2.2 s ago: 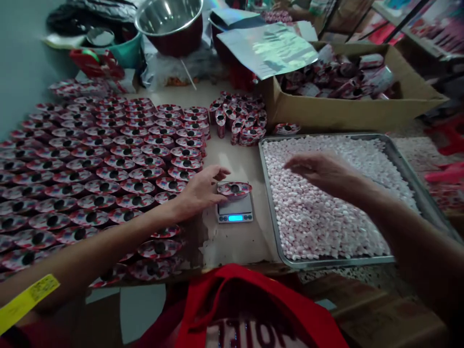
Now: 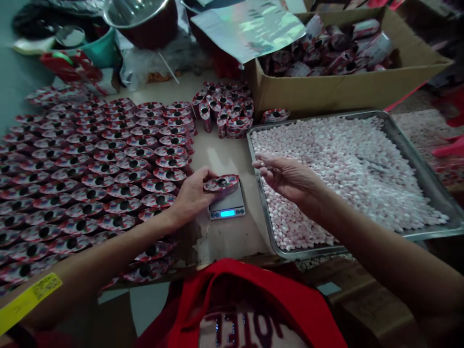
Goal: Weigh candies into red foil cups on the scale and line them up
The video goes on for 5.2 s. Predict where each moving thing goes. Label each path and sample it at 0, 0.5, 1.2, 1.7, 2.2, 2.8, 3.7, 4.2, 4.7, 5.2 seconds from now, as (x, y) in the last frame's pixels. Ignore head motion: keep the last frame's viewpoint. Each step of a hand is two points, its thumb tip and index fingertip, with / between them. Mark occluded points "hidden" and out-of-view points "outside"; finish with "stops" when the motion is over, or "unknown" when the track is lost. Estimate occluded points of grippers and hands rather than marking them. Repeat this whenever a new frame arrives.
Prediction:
red foil cup: (221, 185) (220, 187) (220, 187) (220, 187) (220, 187) (220, 187) (147, 70) (147, 100) stops
red foil cup: (206, 117) (206, 117) (206, 117) (206, 117) (206, 117) (206, 117) (206, 117) (206, 117) (209, 115) (227, 185)
handful of pale pink candies: (263, 168) (240, 168) (231, 177) (228, 179) (228, 170) (225, 179) hidden hidden hidden hidden
left hand: (229, 190)/(219, 182) (194, 176)/(190, 160) (203, 192)/(210, 171) (204, 192)/(209, 173) (195, 192)/(207, 173) (206, 194)/(210, 178) (154, 80)/(154, 67) (151, 72)/(149, 76) (210, 115)/(204, 114) (217, 187)/(222, 188)
right hand: (258, 161)/(258, 155) (236, 163)/(233, 159) (220, 174)/(225, 172) (218, 185)/(215, 184) (221, 172)/(220, 170) (218, 184)/(216, 187) unknown

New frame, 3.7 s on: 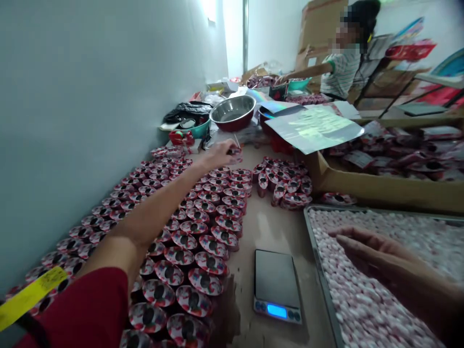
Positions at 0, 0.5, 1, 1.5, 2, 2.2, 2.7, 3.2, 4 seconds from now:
red foil cup: (233, 152) (221, 164) stops
red foil cup: (262, 184) (262, 184) (267, 183) (284, 270) (278, 274) stops
left hand: (237, 158)/(239, 151) (233, 151)/(230, 151) (270, 185)/(264, 182) (276, 271)/(280, 274) (248, 265)/(249, 261) (246, 256)/(248, 254) (255, 264)/(261, 255) (252, 260)/(256, 252) (267, 278)/(265, 262)

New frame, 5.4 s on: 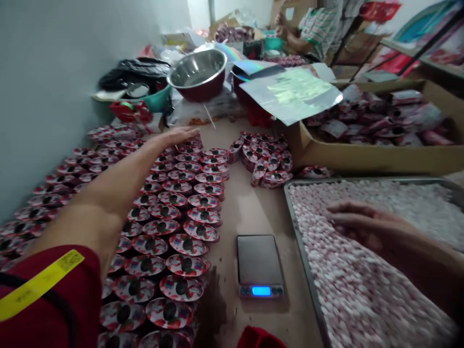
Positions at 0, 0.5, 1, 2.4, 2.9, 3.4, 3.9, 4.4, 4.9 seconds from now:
red foil cup: (258, 173) (257, 172) (268, 264) (266, 268) (221, 130) (215, 150) stops
red foil cup: (235, 152) (235, 152) (235, 152) (235, 152) (235, 152) (235, 152) (234, 125) (277, 277) (266, 302)
handful of pale pink candies: hidden hidden hidden (386, 248) (372, 239) (372, 239) (372, 239) (358, 269) (319, 292)
left hand: (202, 132)/(199, 136) (261, 184)/(255, 175) (262, 273)/(263, 268) (260, 283)/(261, 248) (223, 142)/(222, 130) (229, 151)/(227, 141) (236, 128)/(230, 114) (260, 282)/(280, 257) (237, 279)/(240, 245)

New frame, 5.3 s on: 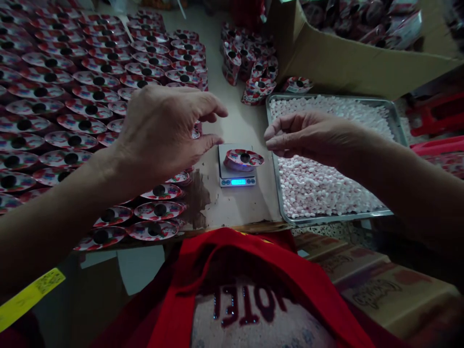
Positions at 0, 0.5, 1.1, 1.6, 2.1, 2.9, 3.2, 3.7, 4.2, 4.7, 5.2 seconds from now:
red foil cup: (244, 159) (244, 159) outside (182, 25) stops
red foil cup: (231, 66) (231, 66) (231, 66) (231, 66) (227, 52) (240, 152) (240, 152) (240, 152) (240, 152) (241, 154) (286, 113)
handful of pale pink candies: (283, 148) (258, 154) (304, 116) hidden hidden (293, 138) (290, 125) (292, 127) (295, 129) (296, 131) (300, 129)
left hand: (224, 135)/(227, 117) (223, 152)/(228, 135) (204, 0)/outside (194, 3)/(187, 15) (135, 11)/(129, 11) (199, 155)/(205, 144) (204, 155)/(209, 143) (166, 144)/(171, 131) (185, 150)/(186, 143) (233, 163)/(230, 145) (290, 116)/(302, 109)
right hand: (258, 147)/(268, 143) (241, 157)/(243, 158) (296, 108)/(290, 108) (236, 52)/(235, 58) (216, 52)/(221, 62) (276, 135)/(279, 136) (269, 118)/(271, 118) (203, 60)/(207, 63) (215, 39)/(207, 53) (283, 121)/(291, 121) (318, 106)/(310, 111)

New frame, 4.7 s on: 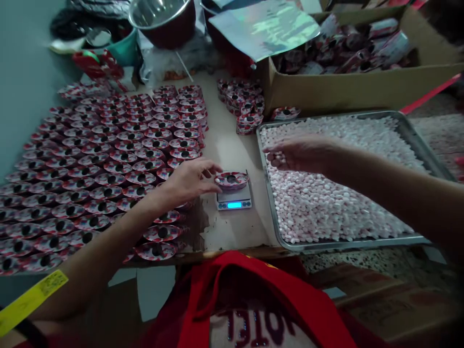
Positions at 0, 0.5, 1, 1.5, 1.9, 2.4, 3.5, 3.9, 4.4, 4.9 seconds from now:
red foil cup: (231, 181) (264, 144) (276, 132) (231, 170) (233, 179) (233, 179) (233, 179) (233, 179) (232, 179) (227, 106)
handful of pale pink candies: (277, 158) (284, 154) (289, 151) (296, 161) (265, 162) (242, 162) (236, 164) hidden hidden hidden
left hand: (223, 189)/(221, 173) (265, 147)/(275, 140) (280, 134)/(278, 124) (244, 177)/(229, 167) (224, 187)/(217, 167) (203, 171)/(201, 155) (220, 179)/(221, 162) (218, 183)/(220, 167) (222, 185)/(224, 170) (227, 108)/(229, 104)
right hand: (265, 150)/(269, 150) (296, 134)/(287, 139) (302, 134)/(289, 135) (285, 152)/(285, 149) (255, 157)/(255, 151) (225, 176)/(232, 174) (222, 173)/(225, 176) (215, 172)/(236, 177) (219, 161)/(231, 171) (250, 119)/(250, 122)

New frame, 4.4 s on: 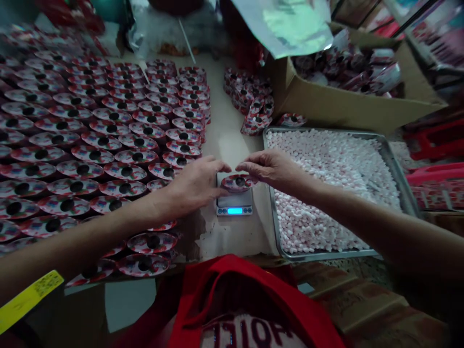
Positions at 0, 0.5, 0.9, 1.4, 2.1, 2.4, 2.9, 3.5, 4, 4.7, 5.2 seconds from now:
red foil cup: (237, 183) (241, 102) (223, 56) (220, 81) stops
red foil cup: (256, 123) (256, 123) (249, 124) (235, 187) (243, 188) (243, 188) (248, 181) (286, 155) (241, 187) stops
handful of pale pink candies: hidden hidden hidden hidden (289, 190) (294, 199) (292, 185) (290, 173) (297, 185) (275, 174) (273, 181)
left hand: (229, 190)/(232, 173) (244, 105)/(245, 101) (224, 59)/(228, 47) (219, 85)/(224, 78) (220, 171)/(227, 163) (222, 199)/(229, 171) (249, 187)/(249, 176) (279, 157)/(284, 149) (240, 197)/(238, 180) (236, 169)/(242, 150) (224, 185)/(232, 167)
right hand: (235, 166)/(243, 177) (262, 121)/(260, 125) (256, 125)/(256, 132) (249, 192)/(248, 196) (276, 186)/(271, 177) (273, 183)/(275, 188) (292, 165)/(292, 163) (297, 160)/(294, 156) (285, 169)/(289, 173) (263, 174)/(264, 171) (258, 173)/(256, 177)

